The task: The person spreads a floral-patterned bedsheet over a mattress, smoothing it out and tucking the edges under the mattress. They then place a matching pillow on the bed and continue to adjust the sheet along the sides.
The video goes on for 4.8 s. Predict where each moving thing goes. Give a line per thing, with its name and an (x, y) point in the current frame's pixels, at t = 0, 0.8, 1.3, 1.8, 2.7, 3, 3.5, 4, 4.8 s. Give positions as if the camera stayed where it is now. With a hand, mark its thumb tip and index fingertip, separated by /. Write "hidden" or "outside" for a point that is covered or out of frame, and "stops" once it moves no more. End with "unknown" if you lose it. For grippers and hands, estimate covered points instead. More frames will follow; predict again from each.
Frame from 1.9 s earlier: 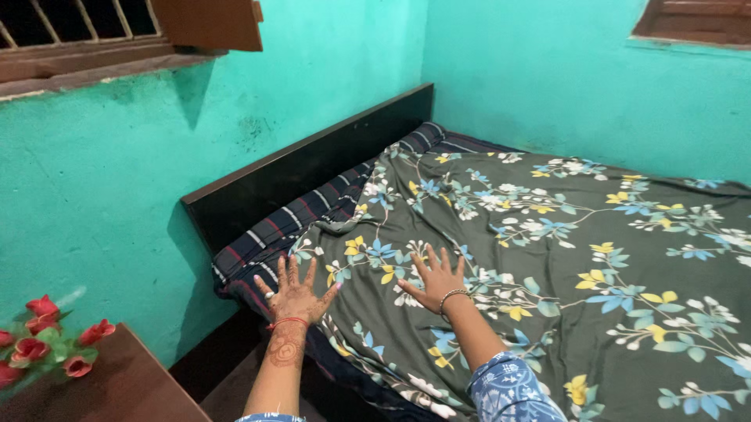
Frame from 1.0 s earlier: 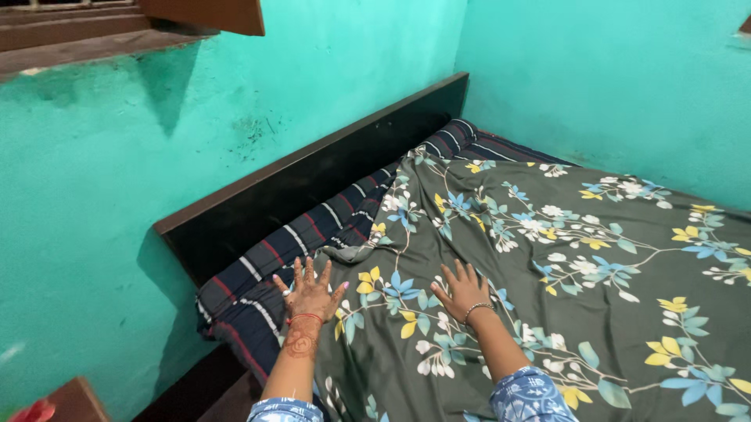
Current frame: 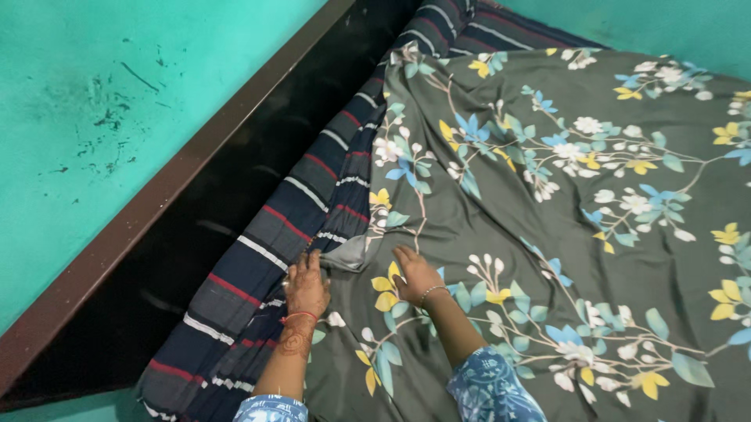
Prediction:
grey-green floral bedsheet: (552, 229) (483, 187) (444, 164) (446, 178) (435, 180) (438, 182) (433, 186) (436, 191) (442, 199)
left hand: (327, 284)/(316, 253) (307, 208)/(302, 201) (295, 224)/(299, 200) (303, 245)/(299, 217) (326, 244)/(322, 225) (307, 240)/(309, 225) (288, 246)/(285, 231) (323, 250)/(314, 228) (337, 254)/(307, 245)
right hand: (395, 279)/(395, 248) (406, 202)/(414, 200) (376, 115)/(403, 86) (374, 174)/(378, 154) (353, 186)/(339, 183) (347, 189)/(341, 185) (342, 199)/(331, 190) (336, 207)/(332, 196) (335, 206)/(345, 190)

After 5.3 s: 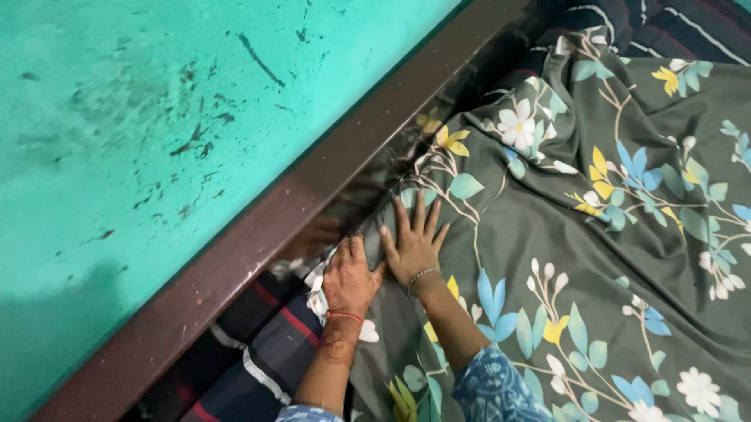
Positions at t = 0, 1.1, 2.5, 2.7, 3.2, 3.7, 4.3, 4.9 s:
grey-green floral bedsheet: (575, 240) (570, 284) (486, 330) (483, 327) (459, 332) (439, 390) (453, 379) (436, 379)
left hand: (388, 262)/(359, 235) (320, 331)/(317, 336) (216, 377)/(145, 398) (214, 381)/(143, 400) (202, 390)/(129, 401) outside outside outside
right hand: (384, 231)/(400, 199) (356, 293)/(355, 306) (253, 399)/(221, 325) (252, 399)/(221, 328) (245, 402)/(210, 329) (236, 406)/(184, 388) outside/(205, 343) outside/(205, 355)

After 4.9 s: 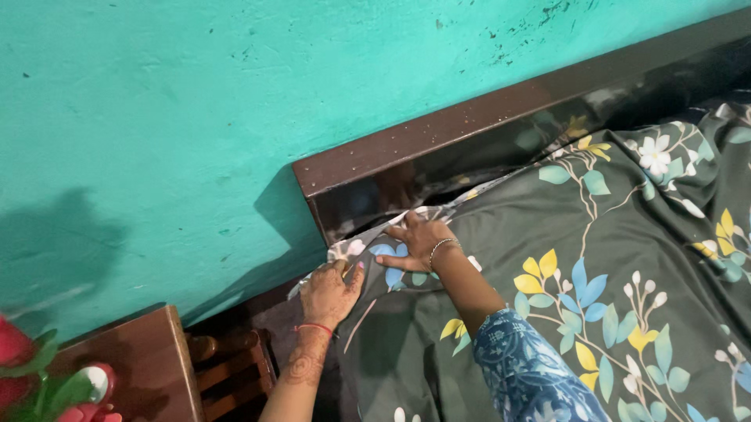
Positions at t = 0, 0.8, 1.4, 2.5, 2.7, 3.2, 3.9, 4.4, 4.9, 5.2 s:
grey-green floral bedsheet: (575, 275) (564, 276) (577, 273) (624, 334) (630, 341) (598, 324) (552, 302) (536, 291) (542, 290) (546, 295)
left hand: (359, 268)/(348, 266) (341, 291)/(318, 280) (358, 270)/(327, 254) (301, 341)/(281, 342) (295, 349)/(281, 345) (335, 348)/(322, 317) (372, 310)/(360, 277) (358, 276)/(332, 262) (337, 266)/(331, 254) (327, 277)/(300, 263)
right hand: (377, 262)/(387, 225) (371, 286)/(389, 235) (379, 259)/(437, 197) (383, 413)/(447, 332) (391, 412)/(461, 330) (388, 421)/(454, 330) (353, 290)/(403, 243) (363, 282)/(383, 258) (340, 324)/(342, 263) (342, 324)/(342, 262)

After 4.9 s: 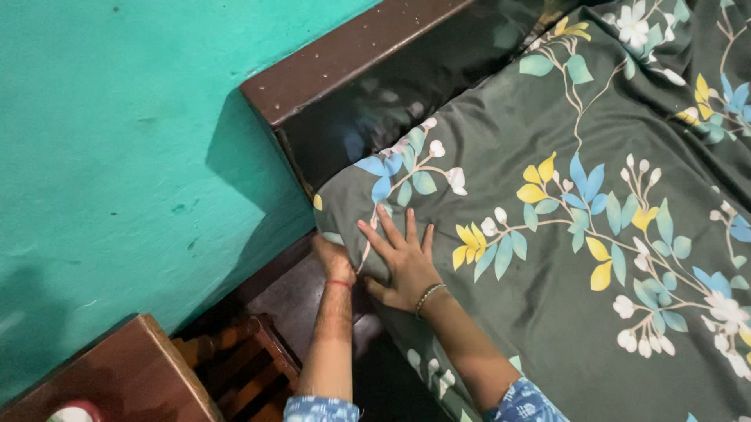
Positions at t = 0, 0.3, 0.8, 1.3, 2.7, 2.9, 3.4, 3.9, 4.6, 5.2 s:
grey-green floral bedsheet: (581, 217) (595, 222) (670, 254) outside outside outside outside outside outside outside
left hand: (345, 228)/(335, 216) (343, 241)/(308, 231) (369, 226)/(328, 207) (523, 385)/(502, 340) outside/(530, 373) (475, 395)/(452, 365) (408, 408)/(413, 399) outside (470, 395)/(447, 388) (509, 404)/(511, 383)
right hand: (367, 289)/(359, 224) (368, 288)/(357, 222) (417, 355)/(438, 269) outside/(537, 354) outside outside outside outside outside outside

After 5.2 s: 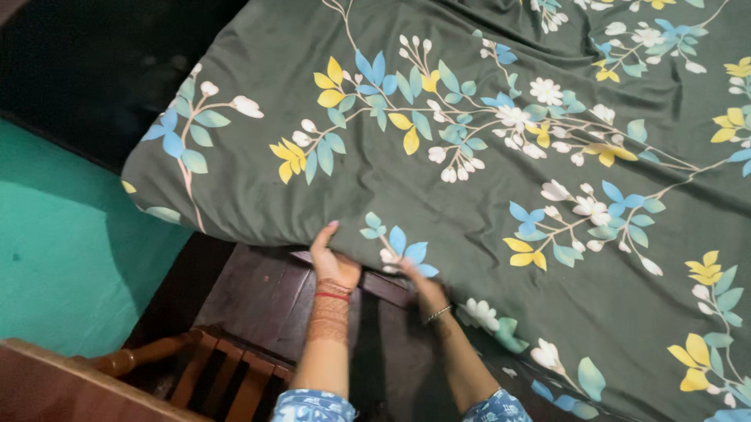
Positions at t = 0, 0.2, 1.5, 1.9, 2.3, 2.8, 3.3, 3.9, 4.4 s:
grey-green floral bedsheet: (487, 164) (487, 161) (583, 226) (645, 227) (693, 228) (711, 233) (711, 233) (711, 233) (713, 262)
left hand: (338, 225)/(342, 214) (318, 232)/(322, 222) (486, 360)/(497, 321) (508, 384)/(513, 313) (508, 380)/(524, 315) (509, 379)/(526, 314) (510, 376)/(524, 310) (507, 352)/(523, 285) (546, 266)/(542, 230)
right hand: (407, 263)/(403, 266) (400, 300)/(407, 293) (488, 391)/(489, 373) (554, 405)/(602, 350) (557, 416)/(603, 341) (558, 420)/(605, 342) (556, 416)/(605, 339) (555, 402)/(600, 325) (567, 289)/(578, 260)

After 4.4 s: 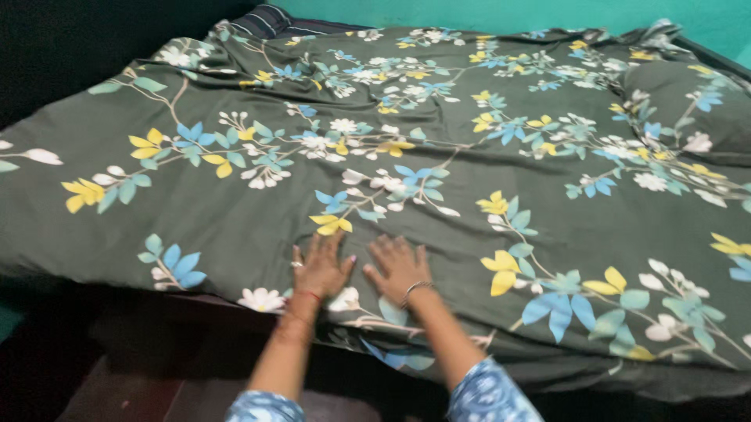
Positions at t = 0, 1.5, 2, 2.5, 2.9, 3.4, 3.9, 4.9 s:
grey-green floral bedsheet: (393, 170) (398, 211) (396, 208) (395, 198) (394, 175) (390, 157) (394, 166) (403, 167)
left hand: (353, 264)/(340, 236) (362, 288)/(370, 276) (346, 274)/(354, 253) (343, 256)/(348, 230) (356, 205)/(358, 194) (356, 238)/(351, 220) (369, 228)/(351, 214) (359, 216)/(375, 198)
right hand: (369, 271)/(374, 245) (389, 314)/(382, 286) (376, 310)/(385, 292) (363, 278)/(367, 260) (358, 259)/(368, 237) (406, 200)/(408, 187) (401, 250)/(405, 237) (439, 221)/(446, 206)

